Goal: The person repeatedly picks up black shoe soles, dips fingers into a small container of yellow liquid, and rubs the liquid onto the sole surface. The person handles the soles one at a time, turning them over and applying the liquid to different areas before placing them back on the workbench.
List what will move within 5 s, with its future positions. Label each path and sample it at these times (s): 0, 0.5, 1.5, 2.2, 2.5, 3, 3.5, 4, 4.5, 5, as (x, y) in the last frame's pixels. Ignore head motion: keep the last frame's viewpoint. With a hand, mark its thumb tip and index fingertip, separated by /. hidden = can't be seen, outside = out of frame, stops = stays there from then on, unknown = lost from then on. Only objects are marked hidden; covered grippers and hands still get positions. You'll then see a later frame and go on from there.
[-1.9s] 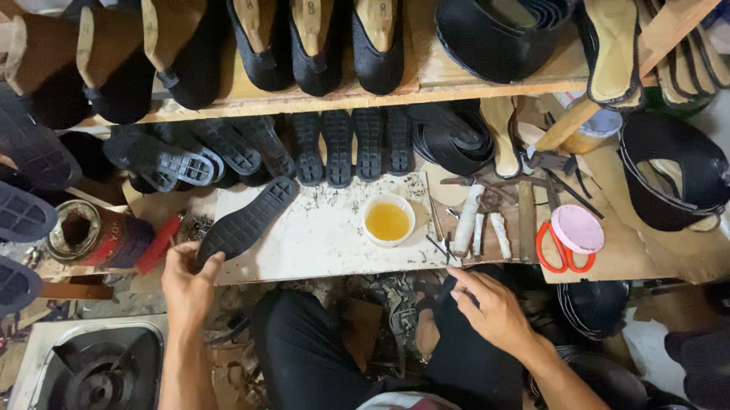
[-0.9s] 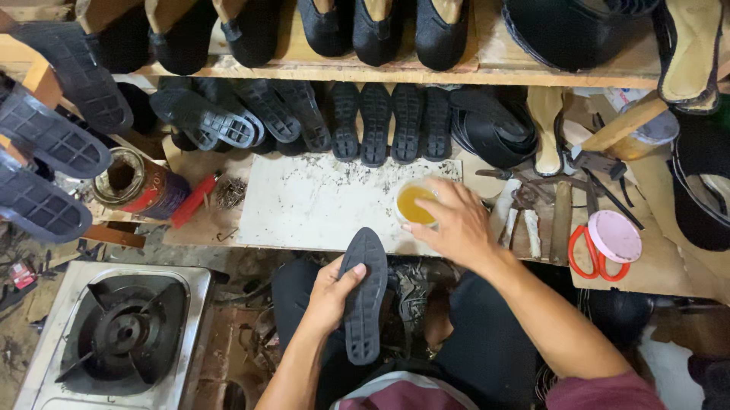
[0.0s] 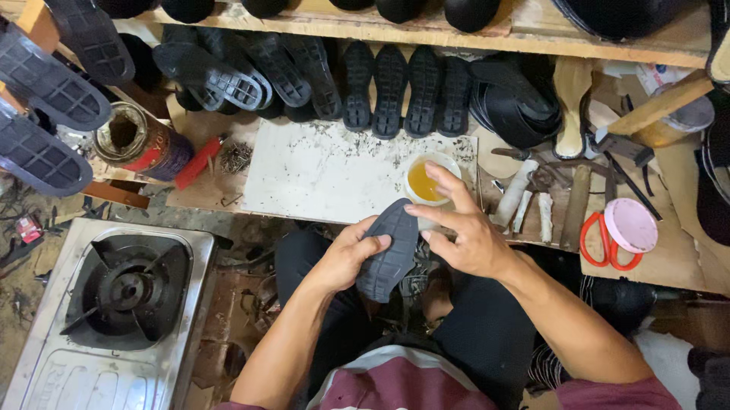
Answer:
black rubber shoe sole: (388, 251) (386, 231) (367, 229) (385, 220) (374, 213) (366, 207) (370, 192) (380, 245) (379, 239) (379, 236)
left hand: (386, 239)/(401, 224) (378, 215)/(388, 201) (370, 250)/(372, 215) (381, 238)/(387, 204) (374, 232)/(379, 199) (372, 231)/(377, 196) (391, 219)/(378, 183) (330, 234)/(367, 238) (379, 245)/(379, 215) (378, 235)/(383, 199)
right hand: (428, 237)/(408, 214) (425, 241)/(406, 236) (432, 211)/(440, 198) (418, 245)/(398, 240) (410, 261)/(400, 231) (411, 238)/(393, 233) (412, 236)/(409, 207) (443, 212)/(442, 156) (417, 204)/(429, 168) (425, 226)/(419, 209)

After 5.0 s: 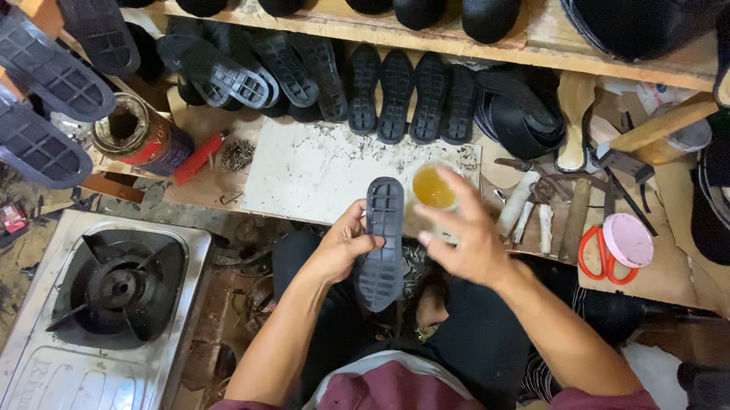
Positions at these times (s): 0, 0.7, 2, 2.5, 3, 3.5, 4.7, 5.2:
black rubber shoe sole: (381, 244) (387, 243) (383, 241) (368, 237) (386, 238) (379, 209) (365, 266) (361, 268)
left hand: (380, 243)/(386, 206) (387, 242)/(392, 211) (381, 238)/(383, 208) (370, 241)/(371, 212) (383, 251)/(392, 208) (387, 228)/(379, 184) (356, 253)/(386, 239) (325, 254)/(365, 218)
right hand: (428, 236)/(423, 218) (429, 240)/(407, 238) (424, 241)/(399, 235) (427, 222)/(436, 193) (425, 255)/(406, 237) (420, 252)/(399, 247) (423, 247)/(411, 190) (417, 214)/(430, 183)

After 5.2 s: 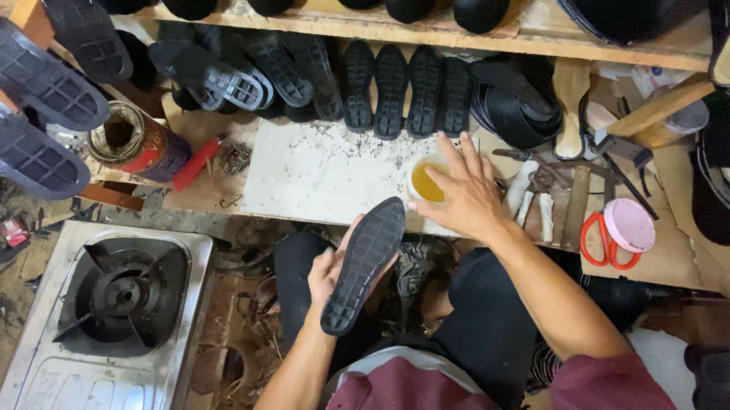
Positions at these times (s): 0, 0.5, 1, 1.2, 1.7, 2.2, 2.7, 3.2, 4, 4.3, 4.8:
black rubber shoe sole: (364, 264) (375, 255) (382, 228) (377, 221) (388, 243) (381, 230) (445, 284) outside outside outside hidden
left hand: (326, 251)/(365, 214) (315, 239)/(382, 213) (322, 206)/(388, 187) (318, 201)/(386, 181) (322, 215)/(397, 195) (322, 216)/(357, 185) (306, 249)/(335, 207) (319, 190)/(321, 170) (321, 198)/(324, 185) (327, 208)/(330, 196) (354, 199)/(352, 220)
right hand: (418, 208)/(429, 176) (430, 224)/(416, 210) (383, 278)/(374, 249) (373, 307)/(362, 275) (406, 239)/(401, 216) (386, 280)/(391, 238) (440, 334)/(458, 274) outside outside outside (703, 280)/outside

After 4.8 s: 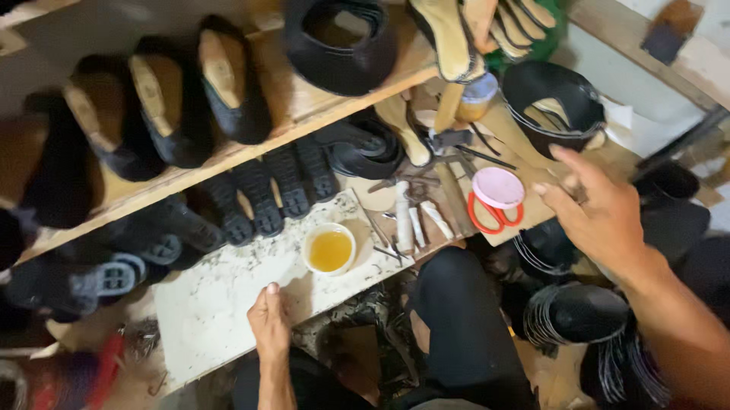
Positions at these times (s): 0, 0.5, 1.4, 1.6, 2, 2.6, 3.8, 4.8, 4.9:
small stack of black shoe uppers: (552, 107) (550, 117) (631, 92) (627, 105) (645, 96) (543, 119) (624, 129) stops
nested stack of black shoe uppers: (340, 43) (340, 43) (340, 43) (340, 43) (340, 43) (340, 43) (329, 28) (683, 110) (677, 97)
left hand: (272, 285)/(282, 303) (267, 296)/(285, 309) (268, 299)/(284, 309) (268, 299)/(284, 307) (269, 297)/(284, 309) (269, 299)/(284, 306) (280, 281)/(290, 299) (281, 291)/(288, 308) (281, 292)/(289, 307)
right hand: (537, 187)/(553, 150) (522, 112)/(516, 62) (631, 130)/(650, 83) (623, 152)/(639, 112) (633, 140)/(652, 116) (594, 161)/(603, 125) (365, 106)/(327, 19) outside outside

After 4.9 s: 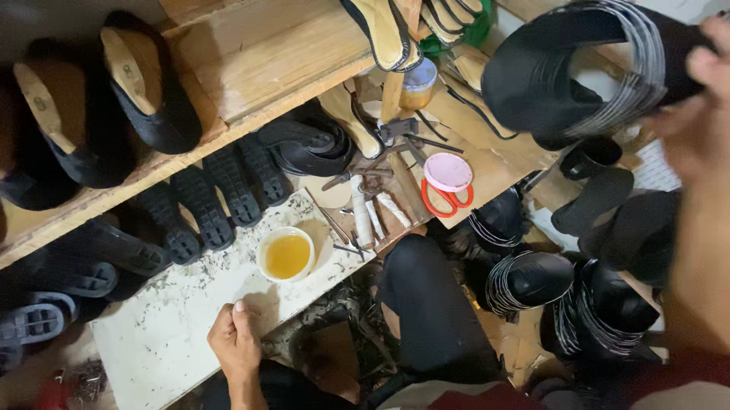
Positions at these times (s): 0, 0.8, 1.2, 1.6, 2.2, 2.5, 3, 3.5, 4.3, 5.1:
nested stack of black shoe uppers: (587, 71) (468, 66) stops
thick stack of black shoe uppers: (310, 143) (310, 143) (310, 143) (310, 143) (310, 143) (301, 130) (304, 120) (368, 159) (364, 246) (547, 49)
black rubber shoe sole: (297, 133) (297, 133) (297, 133) (281, 122) (265, 169) stops
left hand: (239, 302)/(250, 316) (238, 293)/(250, 310) (240, 291)/(251, 306) (238, 281)/(244, 302) (238, 280)/(242, 300) (240, 279)/(241, 301) (240, 278)/(242, 300) (237, 287)/(248, 301) (355, 288)/(354, 268) (385, 324)/(386, 302)
right hand: (676, 75)/(710, 7) (487, 70)/(508, 77) (385, 135)/(387, 104) (292, 132)/(297, 92) (270, 169)/(263, 123) (302, 164)/(275, 120) (293, 104)/(295, 65) (433, 144)/(417, 129) (415, 341)/(391, 307) (526, 91)/(534, 32)

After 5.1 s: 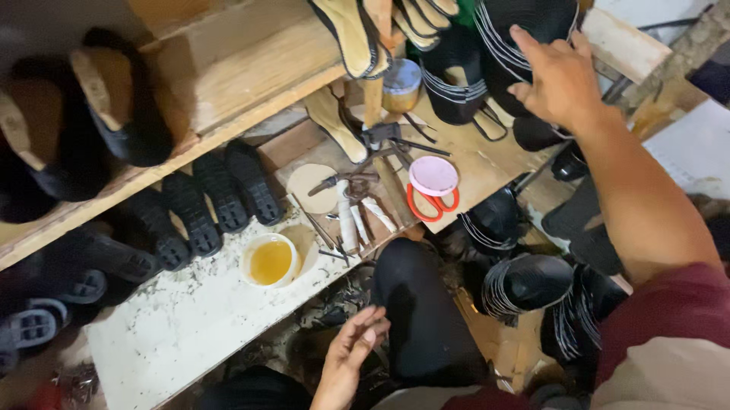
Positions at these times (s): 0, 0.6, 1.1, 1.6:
thick stack of black shoe uppers: (527, 51) (503, 48) stops
left hand: (368, 333)/(371, 310) (366, 316)/(356, 281) (321, 299)/(349, 292) (217, 262)/(261, 285)
right hand: (509, 95)/(514, 34) (409, 244)/(363, 230) (382, 243)/(335, 236) (334, 256)/(292, 211)

